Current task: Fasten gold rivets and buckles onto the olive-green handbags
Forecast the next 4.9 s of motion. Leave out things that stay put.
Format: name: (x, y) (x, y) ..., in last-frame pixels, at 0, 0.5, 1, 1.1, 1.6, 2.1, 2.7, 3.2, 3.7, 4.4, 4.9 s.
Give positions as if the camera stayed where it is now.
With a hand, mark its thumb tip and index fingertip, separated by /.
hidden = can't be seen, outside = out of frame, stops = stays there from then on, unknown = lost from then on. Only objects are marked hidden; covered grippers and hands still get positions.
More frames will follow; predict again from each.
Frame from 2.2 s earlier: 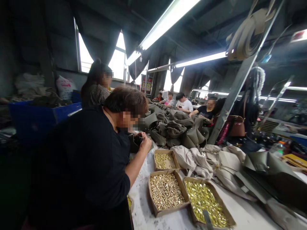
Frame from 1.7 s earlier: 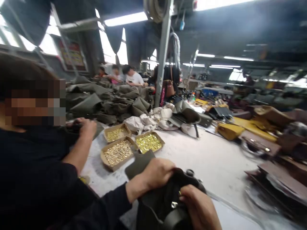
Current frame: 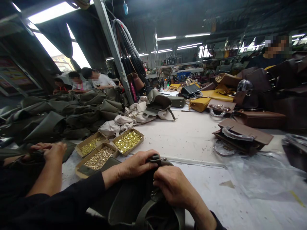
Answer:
olive-green handbag: (141, 198) (135, 209) (137, 214) (138, 216) (140, 209) (139, 211) (135, 208) (134, 209) (134, 209) (136, 210) (138, 211)
left hand: (156, 165)/(159, 161) (147, 158)/(145, 156) (136, 176)/(142, 164) (134, 178)/(143, 164) (135, 171)/(142, 161) (138, 162)/(141, 159) (136, 164)/(140, 160) (136, 165)/(140, 161) (135, 167)/(140, 162) (137, 168)/(142, 163) (138, 169)/(142, 165)
right hand: (156, 183)/(158, 186) (142, 190)/(137, 198) (145, 179)/(145, 181) (144, 177)/(145, 179) (143, 171)/(144, 172) (139, 174)/(139, 176) (141, 170)/(139, 174) (141, 171)/(139, 174) (140, 171)/(140, 174) (141, 172)/(141, 164) (141, 173)/(140, 167)

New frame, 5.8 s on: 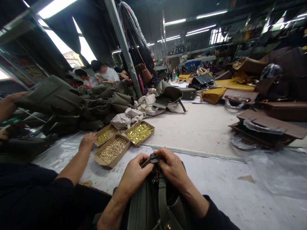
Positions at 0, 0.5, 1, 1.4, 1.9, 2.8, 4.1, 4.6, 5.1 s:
olive-green handbag: (156, 198) (155, 200) (156, 199) (156, 198) (158, 196) (162, 193) (148, 177) (146, 173) (146, 175)
left hand: (154, 164)/(153, 162) (150, 161)/(152, 158) (149, 159)/(151, 158) (148, 160)/(150, 155) (148, 159)/(150, 154) (150, 163)/(151, 157) (148, 168)/(146, 162) (149, 168)/(146, 161) (147, 170)/(146, 164)
right hand: (160, 160)/(154, 156) (158, 161)/(158, 159) (148, 184)/(153, 178) (149, 176)/(153, 176) (153, 167)/(153, 170) (159, 164)/(154, 152) (157, 164)/(149, 162) unknown

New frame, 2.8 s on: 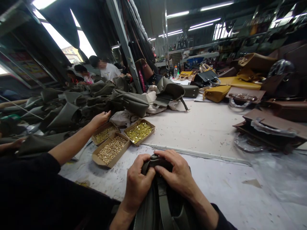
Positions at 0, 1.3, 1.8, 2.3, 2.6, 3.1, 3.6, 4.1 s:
olive-green handbag: (162, 198) (147, 180) (146, 175) (146, 178) (134, 184) (137, 180) (140, 176) (154, 193)
small gold rivet: hidden hidden hidden hidden hidden hidden (99, 141) (141, 152)
left hand: (150, 166)/(151, 159) (147, 170)/(146, 164) (148, 170)/(146, 163) (146, 172)/(146, 166) (149, 171)/(150, 169) unknown
right hand: (160, 166)/(155, 154) (158, 166)/(149, 164) unknown

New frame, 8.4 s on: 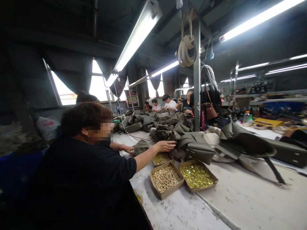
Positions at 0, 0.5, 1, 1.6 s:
left hand: (178, 140)/(179, 137) (169, 130)/(172, 126) outside outside/(217, 228)

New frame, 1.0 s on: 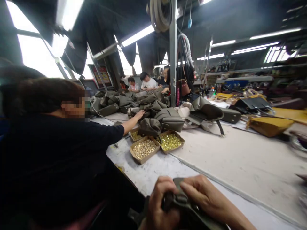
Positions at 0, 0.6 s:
olive-green handbag: (182, 212) outside
left hand: (175, 196)/(174, 183) (176, 174)/(178, 173)
right hand: (181, 184)/(193, 200) (203, 168)/(205, 182)

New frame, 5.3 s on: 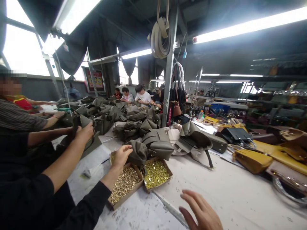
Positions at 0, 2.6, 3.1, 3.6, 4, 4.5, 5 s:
olive-green handbag: (158, 142) (158, 142) outside outside outside outside outside
olive zippered inner pouch: (138, 152) (135, 151) (140, 146) (147, 155) (203, 187) (202, 216) (201, 219)
left hand: (133, 150)/(132, 148) (136, 167)/(142, 156) (137, 146)/(139, 145) (149, 131)/(149, 125) (212, 212)/(224, 216) outside outside

